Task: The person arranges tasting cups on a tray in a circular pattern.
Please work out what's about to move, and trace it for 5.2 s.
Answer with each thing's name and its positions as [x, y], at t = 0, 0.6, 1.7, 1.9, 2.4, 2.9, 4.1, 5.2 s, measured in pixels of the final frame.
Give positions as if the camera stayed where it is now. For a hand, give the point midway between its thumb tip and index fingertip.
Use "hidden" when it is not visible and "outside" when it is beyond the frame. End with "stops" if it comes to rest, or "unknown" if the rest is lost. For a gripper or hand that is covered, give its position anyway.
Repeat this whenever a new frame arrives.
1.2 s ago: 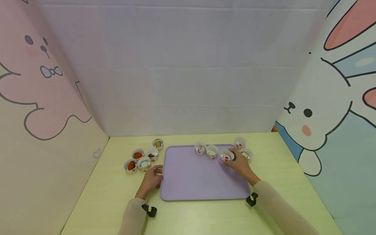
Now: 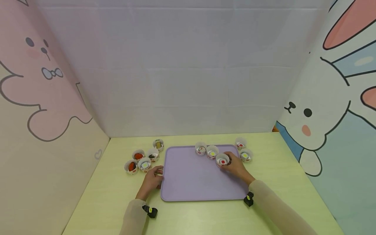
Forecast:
right hand: [222, 161] [222, 158] [230, 148] [232, 146] [241, 142] [249, 141] [247, 151] [245, 154]

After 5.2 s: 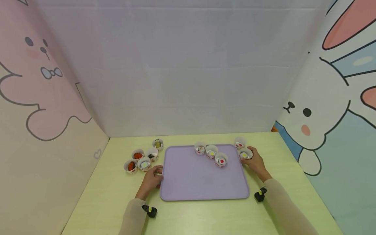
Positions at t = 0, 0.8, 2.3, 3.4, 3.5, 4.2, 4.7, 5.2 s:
white tasting cup with yellow cube: [246, 155] [248, 155] [245, 151] [235, 164] [233, 166] [228, 171] [225, 172] [223, 171]
right hand: [244, 154] [246, 154] [242, 150] [232, 163] [231, 164] [226, 171] stops

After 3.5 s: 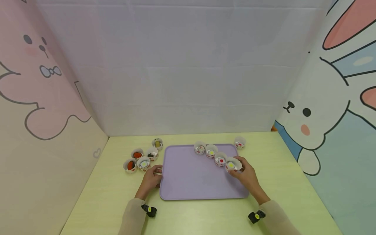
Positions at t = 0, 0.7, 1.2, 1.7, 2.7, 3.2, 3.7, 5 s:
white tasting cup with yellow cube: [233, 165] [228, 171] [225, 172] [223, 170] stops
right hand: [230, 164] [226, 170] [225, 172] [224, 172] [228, 162] [235, 152] [243, 142] [247, 135]

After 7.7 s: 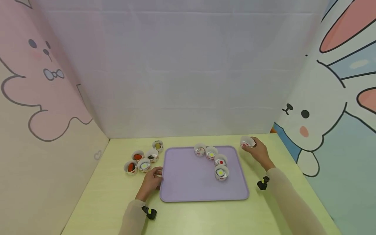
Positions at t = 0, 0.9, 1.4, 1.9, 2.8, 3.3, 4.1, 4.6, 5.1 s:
white tasting cup with red cube: [247, 143] [241, 151] [233, 158] [225, 166] [220, 184] [220, 187] [215, 184] stops
right hand: [246, 142] [238, 150] [229, 158] [222, 167] [217, 184] [217, 187] [218, 187] [222, 184] [229, 173]

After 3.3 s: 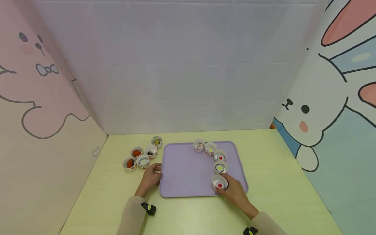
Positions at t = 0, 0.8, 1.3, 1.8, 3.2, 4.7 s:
right hand: [216, 183] [217, 183] [222, 181] [228, 169] [241, 163] [240, 163]

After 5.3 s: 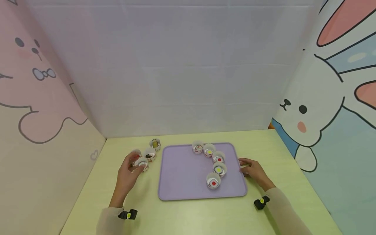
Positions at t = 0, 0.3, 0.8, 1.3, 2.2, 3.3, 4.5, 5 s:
white tasting cup with orange-red food: [128, 167] [128, 167] [128, 167] [128, 167] [128, 167] [125, 168] [135, 156] [158, 159]
left hand: [139, 158] [127, 160] [118, 168] [119, 171] [127, 171] [125, 171] [136, 160] [159, 162]

